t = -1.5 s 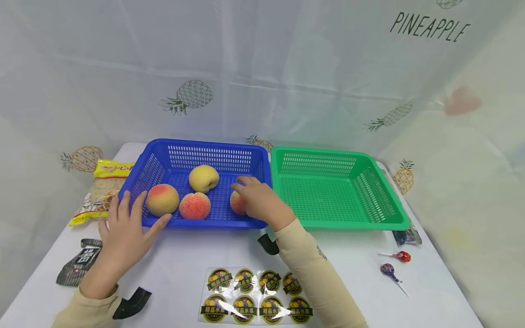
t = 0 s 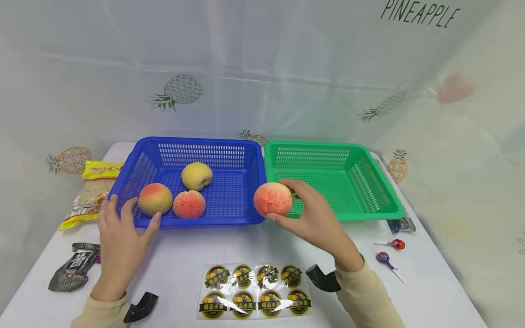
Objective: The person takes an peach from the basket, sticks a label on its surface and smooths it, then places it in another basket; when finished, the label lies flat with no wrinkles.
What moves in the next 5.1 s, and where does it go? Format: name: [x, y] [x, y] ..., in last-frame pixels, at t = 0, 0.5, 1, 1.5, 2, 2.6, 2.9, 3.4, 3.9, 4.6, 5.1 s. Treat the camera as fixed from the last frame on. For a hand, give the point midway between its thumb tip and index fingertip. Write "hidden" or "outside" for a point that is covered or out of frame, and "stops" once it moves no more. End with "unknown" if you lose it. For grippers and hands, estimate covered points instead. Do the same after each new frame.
red speckled peach: [273, 200] [275, 241] stops
sheet of round fruit labels: [255, 291] [255, 291] [255, 291] [255, 291] [259, 289] [271, 283] [266, 284] [266, 285] [265, 288] [260, 298] [263, 297]
round black and gold label: [217, 276] [217, 276] [217, 276] [217, 276] [221, 275] [237, 266] [252, 260] [254, 263] [253, 255] [287, 238] [300, 231]
round black and gold label: [242, 276] [242, 276] [242, 276] [242, 276] [247, 274] [262, 269] [274, 270] [274, 271] [273, 273] [247, 282] [249, 283]
left hand: [142, 210] [141, 211] [137, 214] [184, 276] [211, 285] [225, 275] [240, 269] [244, 272] [234, 282] [207, 302] [248, 264]
right hand: [273, 202] [278, 244] [274, 240] [276, 241] [281, 246] [285, 251] [258, 275] [254, 278] [260, 264] [298, 242] [311, 235]

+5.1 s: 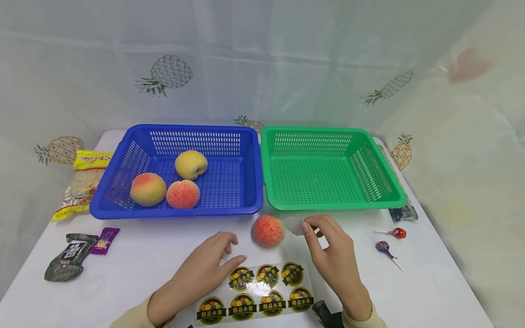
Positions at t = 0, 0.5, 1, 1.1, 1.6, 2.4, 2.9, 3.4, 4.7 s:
red speckled peach: [268, 231] [271, 232] [272, 241] [270, 245] [259, 242] [259, 247] [256, 249] [253, 243] [262, 236]
round black and gold label: [294, 225] [298, 223] [304, 219] [301, 218] [275, 224] [271, 232] [264, 234] [264, 229] [270, 233]
left hand: [241, 258] [280, 238] [280, 240] [276, 238] [262, 230] [262, 238] [255, 236] [255, 231] [263, 228]
right hand: [305, 230] [308, 227] [314, 223] [311, 222] [289, 230] [276, 244] [261, 266] [264, 260] [282, 224]

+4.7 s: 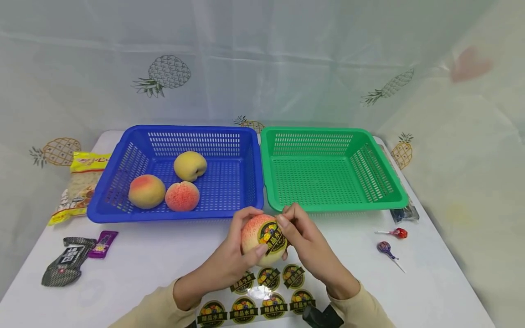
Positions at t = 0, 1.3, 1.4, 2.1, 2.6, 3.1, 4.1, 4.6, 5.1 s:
red speckled peach: [264, 240] [303, 190] [303, 191] [300, 194] [296, 195] [289, 195] stops
round black and gold label: [272, 237] [310, 190] [309, 191] [304, 195] [301, 198] stops
left hand: [264, 231] [308, 190] [307, 190] [304, 193] [299, 193] [279, 178] [135, 201] [135, 205] [139, 205]
right hand: [284, 227] [393, 185] [393, 185] [392, 186] [392, 187] [392, 187] [263, 142] [183, 160] [178, 165]

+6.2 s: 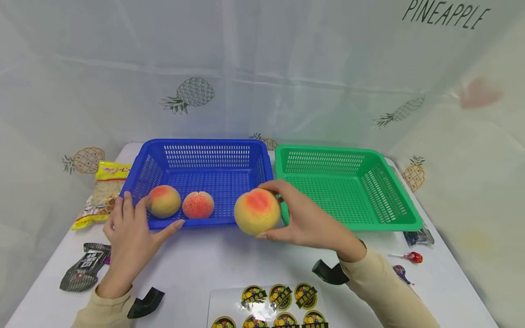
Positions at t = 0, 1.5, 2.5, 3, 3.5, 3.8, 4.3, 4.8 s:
yellow peach with red blush: [257, 211] [260, 249] stops
sheet of round fruit labels: [267, 311] [267, 311] [279, 298] [271, 289] [264, 270] [265, 271] [263, 273] [262, 287]
round black and gold label: [253, 298] [253, 298] [282, 282] [275, 278] [267, 255] [268, 257] [266, 255] [273, 250]
left hand: [161, 213] [217, 281] [238, 281] [253, 286] [250, 268] [253, 269] [249, 273] [234, 294]
right hand: [258, 216] [270, 251] [274, 287] [267, 285] [266, 271] [267, 272] [269, 269] [281, 253]

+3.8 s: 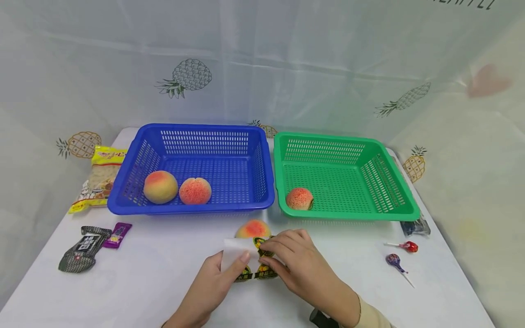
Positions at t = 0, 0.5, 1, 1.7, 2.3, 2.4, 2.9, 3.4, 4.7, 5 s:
yellow peach with red blush: [253, 232] [253, 232] [253, 232] [253, 232] [254, 235] [256, 235] [258, 238] [257, 235] [259, 230] [263, 237]
sheet of round fruit labels: [259, 260] [257, 262] [257, 275] [246, 302] [247, 298] stops
round black and gold label: [263, 246] [261, 243] [268, 239] [277, 228] [277, 225] [276, 227] [274, 216] [269, 226] [270, 224] [276, 235]
left hand: [248, 257] [244, 261] [229, 281] [196, 308] [255, 243] [260, 242] [263, 237] [262, 233] [260, 226] [266, 238]
right hand: [261, 261] [263, 258] [276, 243] [286, 230] [284, 229] [285, 228] [285, 225] [276, 238] [274, 234] [269, 230]

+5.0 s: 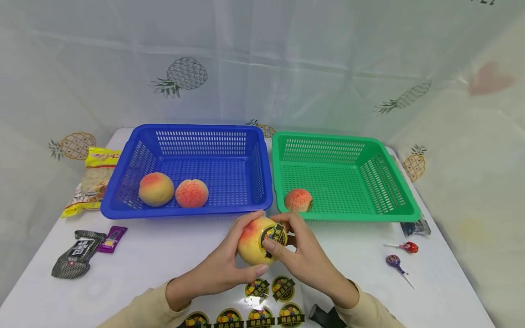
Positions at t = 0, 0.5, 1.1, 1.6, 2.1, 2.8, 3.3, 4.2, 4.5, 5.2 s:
yellow peach with red blush: [261, 241] [258, 246] [267, 230] [309, 164] [303, 173] [303, 176] [299, 178] stops
sheet of round fruit labels: [244, 304] [244, 304] [244, 304] [244, 304] [244, 304] [244, 304] [247, 300] [256, 253] stops
round black and gold label: [275, 238] [269, 246] [280, 230] [316, 166] [310, 173] [313, 180] stops
left hand: [264, 243] [266, 246] [277, 231] [315, 164] [311, 169] [308, 175] [223, 292] [234, 247] [217, 199] [197, 190]
right hand: [267, 235] [273, 241] [337, 199] [408, 190] stops

